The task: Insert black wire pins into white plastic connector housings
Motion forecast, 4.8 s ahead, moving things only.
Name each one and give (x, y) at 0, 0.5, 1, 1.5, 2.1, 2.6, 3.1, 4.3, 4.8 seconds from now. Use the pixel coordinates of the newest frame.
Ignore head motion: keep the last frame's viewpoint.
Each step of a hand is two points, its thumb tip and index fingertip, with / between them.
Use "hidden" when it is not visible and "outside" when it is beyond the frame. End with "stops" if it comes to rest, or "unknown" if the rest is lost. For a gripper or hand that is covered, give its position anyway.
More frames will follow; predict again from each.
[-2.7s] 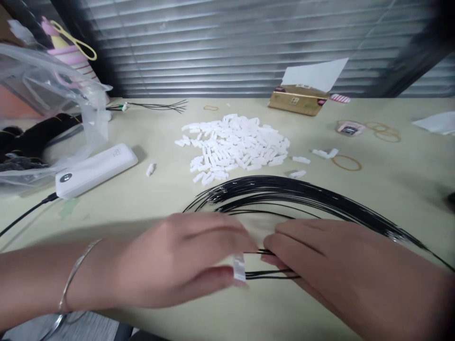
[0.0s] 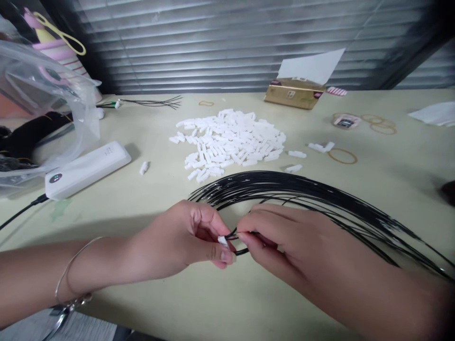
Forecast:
white plastic connector housing: (225, 247) (227, 247) (225, 237) (224, 238) (226, 242) (226, 243) (225, 246) (224, 237) (222, 235)
small bunch of black wires: (243, 242) (267, 238) (257, 233) (252, 234) (249, 238) (249, 239) (243, 242) (284, 224) (291, 218)
left hand: (238, 257)/(230, 245) (239, 259)/(236, 243) (240, 246)/(237, 238) (239, 247)/(235, 237) (240, 253)/(233, 238) (241, 253)/(235, 238) (242, 257)/(237, 252) (240, 246)/(234, 236) (244, 246)/(232, 235)
right hand: (250, 233)/(260, 258) (250, 185)/(250, 196) (268, 221)/(273, 238) (256, 226)/(260, 237) (263, 240)/(289, 265) (264, 237)/(285, 261) (251, 242)/(264, 261) (298, 195)/(288, 199) unknown

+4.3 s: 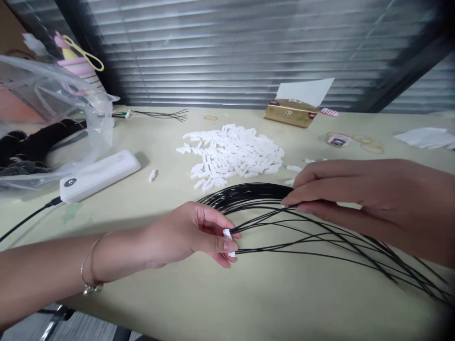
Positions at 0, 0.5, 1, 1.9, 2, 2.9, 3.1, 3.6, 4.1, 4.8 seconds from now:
white plastic connector housing: (230, 242) (229, 241) (229, 243) (230, 248) (230, 248) (231, 245) (231, 246) (233, 247) (230, 234) (230, 233)
small bunch of black wires: (284, 232) (290, 227) (288, 234) (254, 246) (253, 246) (250, 242) (248, 241) (282, 238) (281, 226) (252, 228)
left hand: (245, 252)/(239, 242) (249, 250)/(237, 241) (244, 256)/(236, 239) (243, 260)/(237, 248) (244, 260)/(238, 247) (249, 258)/(239, 243) (248, 255)/(232, 243) (247, 256)/(236, 243) (240, 238)/(235, 228) (241, 237)/(235, 224)

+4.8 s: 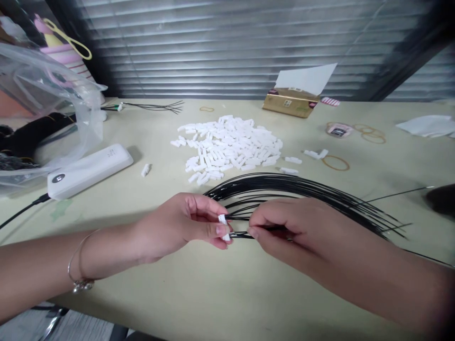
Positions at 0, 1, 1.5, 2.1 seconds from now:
right hand: (256, 227)/(274, 249) (258, 227)/(267, 247) (256, 229)/(266, 249) (261, 238)/(278, 257)

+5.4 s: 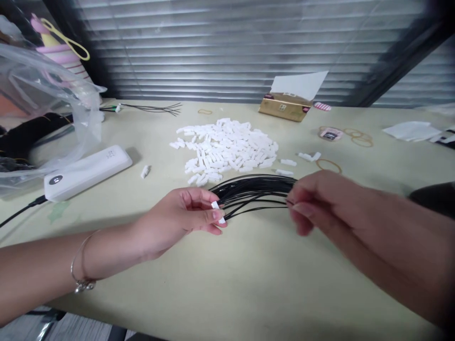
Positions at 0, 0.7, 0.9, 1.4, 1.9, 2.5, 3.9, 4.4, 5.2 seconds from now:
white plastic connector housing: (218, 212) (222, 223) (223, 223) (223, 223) (223, 221) (222, 223) (204, 198) (175, 166) hidden
small bunch of black wires: (259, 202) (240, 214) (240, 216) (240, 217) (238, 215) (236, 215) (249, 191) (248, 175) hidden
left hand: (230, 215)/(219, 204) (230, 226)/(226, 215) (230, 227)/(226, 215) (230, 226)/(226, 215) (230, 224)/(226, 215) (230, 225)/(225, 216) (216, 196)/(202, 189) (179, 153)/(179, 142) (187, 163)/(185, 160)
right hand: (297, 201)/(301, 222) (255, 226)/(253, 240) (256, 224)/(249, 237) (247, 222)/(262, 245) (244, 224)/(250, 242) (248, 232)/(247, 248) (252, 197)/(248, 205) (275, 184)/(259, 176) unknown

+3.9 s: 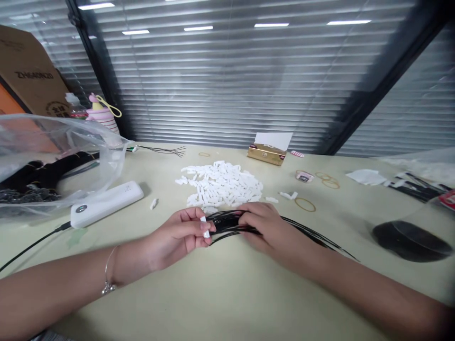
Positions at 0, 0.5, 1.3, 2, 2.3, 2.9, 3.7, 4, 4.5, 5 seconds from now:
white plastic connector housing: (205, 227) (184, 202) hidden hidden hidden hidden hidden hidden hidden hidden
white plastic connector housing: (154, 204) hidden hidden hidden hidden (174, 212) (224, 275) (220, 271) (221, 272) (220, 275)
small bunch of black wires: (238, 224) (236, 211) hidden hidden hidden hidden hidden hidden hidden hidden
small bunch of black wires: hidden hidden hidden hidden hidden (224, 246) (252, 269) (249, 270) (251, 272) (251, 274)
left hand: (213, 226)/(203, 220) (188, 193)/(188, 184) (192, 199)/(190, 197) (187, 204)/(191, 190) (166, 218)/(170, 197) (171, 218)/(176, 221) (228, 270)/(231, 278) (227, 270)/(234, 270) (227, 271)/(237, 268) (226, 273)/(240, 273)
right hand: (242, 229)/(240, 236) (255, 219)/(246, 212) unknown

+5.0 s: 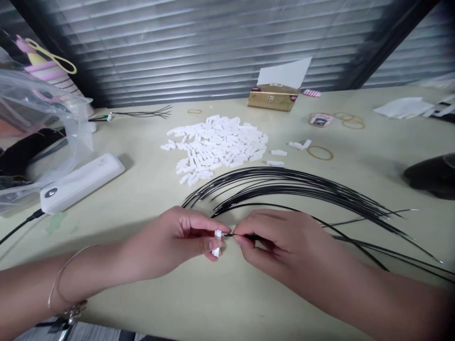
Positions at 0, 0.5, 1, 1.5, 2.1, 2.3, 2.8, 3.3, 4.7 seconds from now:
white plastic connector housing: (217, 243) (217, 246) (217, 249) (220, 245) (220, 251) (221, 251) (220, 245) (212, 234) (218, 238)
small bunch of black wires: (252, 239) (250, 242) (227, 240) (229, 233) (229, 238) (229, 238) (235, 230) (250, 224) (246, 232)
left hand: (222, 243)/(239, 241) (223, 246)/(241, 225) (223, 248)/(236, 231) (229, 247)/(228, 233) (230, 245)/(219, 244) (231, 244)/(219, 242) (230, 234)/(219, 233) (224, 229)/(217, 223) (223, 240)/(220, 232)
right hand: (246, 234)/(242, 250) (247, 238)/(245, 253) (241, 237)/(245, 259) (242, 237)/(242, 252) (242, 238)/(238, 258) (243, 238)/(240, 260) (244, 230)/(237, 238) (246, 226)/(247, 240) (252, 236)/(257, 253)

